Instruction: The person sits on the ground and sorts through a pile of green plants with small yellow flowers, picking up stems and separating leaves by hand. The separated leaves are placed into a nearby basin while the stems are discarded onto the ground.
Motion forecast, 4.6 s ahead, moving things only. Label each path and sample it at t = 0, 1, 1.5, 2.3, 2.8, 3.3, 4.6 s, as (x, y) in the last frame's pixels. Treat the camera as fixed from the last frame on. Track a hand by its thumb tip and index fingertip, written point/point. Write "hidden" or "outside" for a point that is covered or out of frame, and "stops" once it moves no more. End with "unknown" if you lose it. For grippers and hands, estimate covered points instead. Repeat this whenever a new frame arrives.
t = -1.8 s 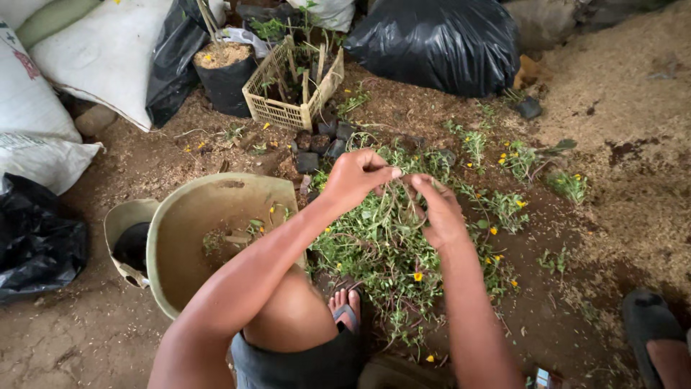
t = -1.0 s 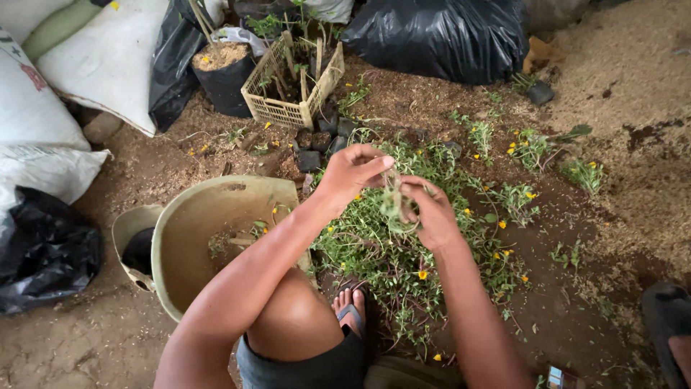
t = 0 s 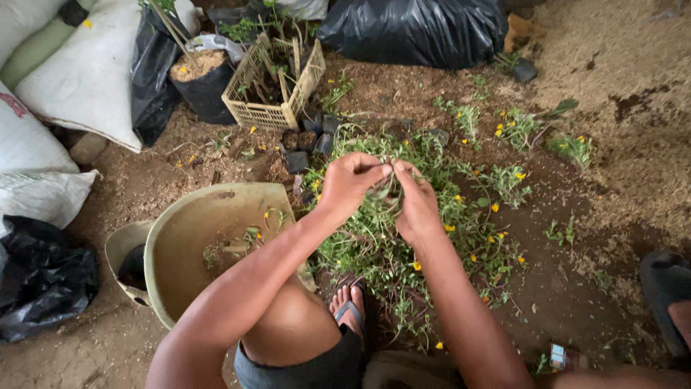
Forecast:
bunch of leafy green cuttings: (391, 192) (470, 208) (434, 191) (471, 175) (416, 193) (414, 203) (429, 208)
long reddish branching plant stem: hidden hidden (363, 217) (353, 163) (358, 157) (348, 154) (356, 156)
left hand: (385, 169)/(382, 170) (375, 237)/(377, 230) (380, 208)/(375, 174) (333, 134)/(331, 134) (327, 129)/(324, 128) (334, 132)/(323, 128) (324, 120)/(320, 128)
right hand: (401, 166)/(394, 166) (503, 167)/(489, 177) (410, 184)/(407, 175) (456, 156)/(449, 155) (392, 200)/(393, 191) (395, 205)/(395, 200) (428, 167)/(421, 171)

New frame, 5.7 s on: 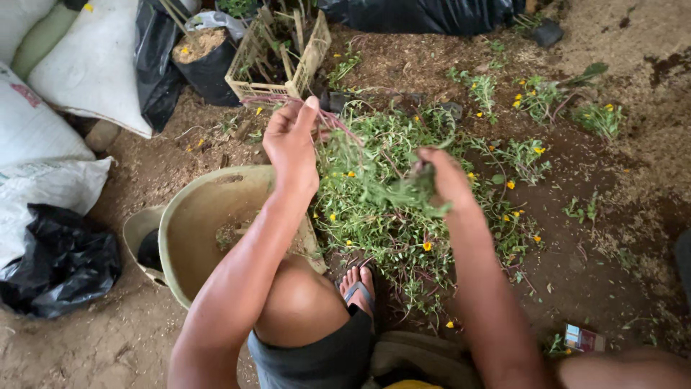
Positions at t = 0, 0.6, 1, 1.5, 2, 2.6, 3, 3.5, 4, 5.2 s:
bunch of leafy green cuttings: (421, 189) (397, 196) (390, 196) (418, 178) (404, 178) (404, 175) (396, 180) (406, 184) (446, 187) (401, 181)
long reddish branching plant stem: (343, 135) (348, 131) (360, 132) (363, 134) (365, 132) (371, 131) (379, 139) (381, 135) (336, 126) (376, 153)
left hand: (309, 101)/(305, 111) (330, 106)/(326, 111) (356, 115)/(350, 119) (353, 120)/(350, 115) (342, 106)/(324, 107) (348, 118)/(350, 118) (372, 137)/(371, 135) (363, 127)/(362, 128) (301, 101)/(304, 109) (373, 136)/(371, 137)
right hand: (419, 147)/(410, 151) (375, 165)/(372, 159) (381, 160)/(373, 160) (409, 145)/(407, 146) (390, 160)/(388, 154) (395, 160)/(394, 157) (391, 162)/(389, 163) (418, 151)/(409, 169) (449, 137)/(442, 145) (394, 160)/(388, 159)

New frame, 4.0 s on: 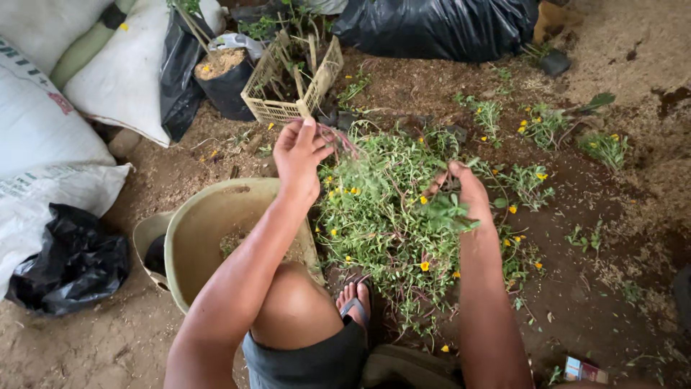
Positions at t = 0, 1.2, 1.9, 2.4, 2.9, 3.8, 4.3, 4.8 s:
bunch of leafy green cuttings: (446, 205) (402, 198) (440, 207) (426, 201) (418, 204) (401, 201) (412, 194) (437, 192)
long reddish branching plant stem: (341, 143) (378, 170) (343, 148) (353, 153) (356, 155) (375, 169) (393, 168) (379, 146)
left hand: (309, 118)/(311, 125) (375, 154)/(373, 154) (316, 124)/(318, 128) (334, 131)/(337, 135) (335, 132)/(336, 137) (371, 152)/(370, 151) (385, 162)/(386, 156) (357, 144)/(358, 137)
right hand: (449, 157)/(443, 165) (396, 177)/(390, 176) (451, 168)/(447, 170) (410, 183)/(415, 171) (400, 186)/(401, 179) (393, 177)/(390, 172) (411, 169)/(408, 173) (459, 167)/(472, 168)

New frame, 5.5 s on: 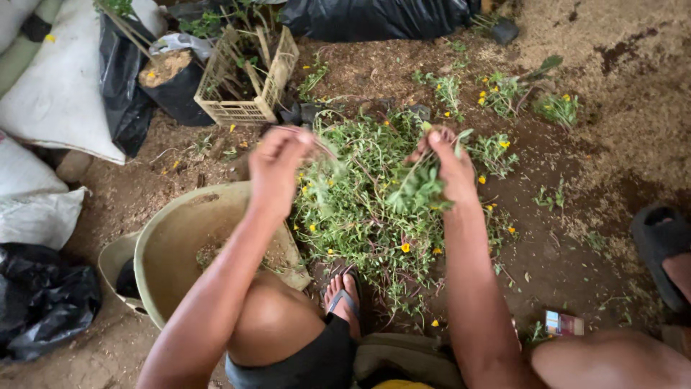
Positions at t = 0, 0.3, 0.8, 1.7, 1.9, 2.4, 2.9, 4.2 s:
bunch of leafy green cuttings: (421, 182) (379, 190) (378, 190) (388, 194) (370, 199) (356, 202) (359, 201) (360, 196)
long reddish branching plant stem: (322, 149) (354, 179) (359, 170) (311, 136) (320, 141) (324, 143) (348, 157) (319, 147)
left hand: (308, 142)/(311, 141) (376, 184)/(369, 181) (361, 167)/(359, 168) (296, 126)/(294, 126) (307, 131)/(303, 130) (315, 133)/(312, 131) (342, 148)/(339, 139) (299, 131)/(306, 126)
right hand: (431, 134)/(427, 138) (377, 154)/(378, 152) (378, 154)/(375, 153) (367, 167)/(366, 162) (348, 177)/(346, 169) (342, 177)/(340, 173) (359, 166)/(354, 165) (346, 178)/(342, 167)

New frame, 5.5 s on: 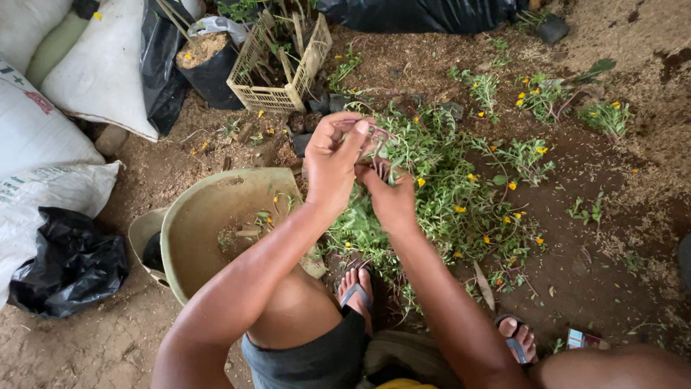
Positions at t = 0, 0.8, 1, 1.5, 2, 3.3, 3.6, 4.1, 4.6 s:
bunch of leafy green cuttings: (369, 205) (409, 178) (416, 180) (382, 194) (399, 192) (385, 183) (408, 177) (464, 182) (417, 184)
long reddish branching plant stem: (374, 136) (336, 133) (329, 135) (352, 149) (374, 159) (370, 165) (396, 159) hidden hidden
left hand: (361, 126)/(359, 119) (321, 118)/(328, 104) (322, 122)/(332, 109) (346, 133)/(353, 118) (376, 163)/(376, 160) (359, 158)/(360, 165) (386, 153)/(387, 151) (376, 158)/(369, 144) (429, 210)/(439, 167)
right hand: (365, 169)/(359, 161) (423, 148)/(418, 152) (416, 149)/(412, 148) (370, 175)/(365, 173) (398, 154)/(393, 149) (380, 173)/(384, 167) (405, 160)/(408, 157) (490, 151)/(480, 151) (415, 163)/(413, 158)

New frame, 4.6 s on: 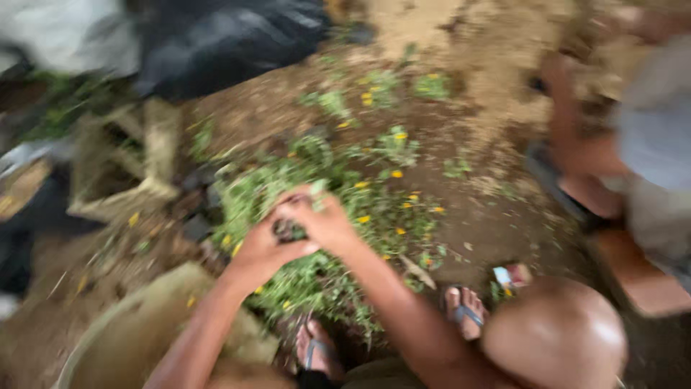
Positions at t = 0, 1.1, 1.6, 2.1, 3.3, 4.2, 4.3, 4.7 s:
bunch of leafy green cuttings: (294, 229) outside (585, 380) (573, 371) hidden hidden hidden hidden
small red and blue cigarette pack: (512, 276) (512, 276) (512, 276) (512, 276) (381, 172) outside outside hidden
left hand: (313, 249)/(305, 203) (285, 230)/(276, 210) unknown
right hand: (282, 210)/(279, 205) outside (589, 350)/(625, 368) (561, 354)/(612, 372) (358, 230)/(340, 169) (366, 213)/(353, 182) (343, 211)/(333, 183) (334, 206)/(338, 194)

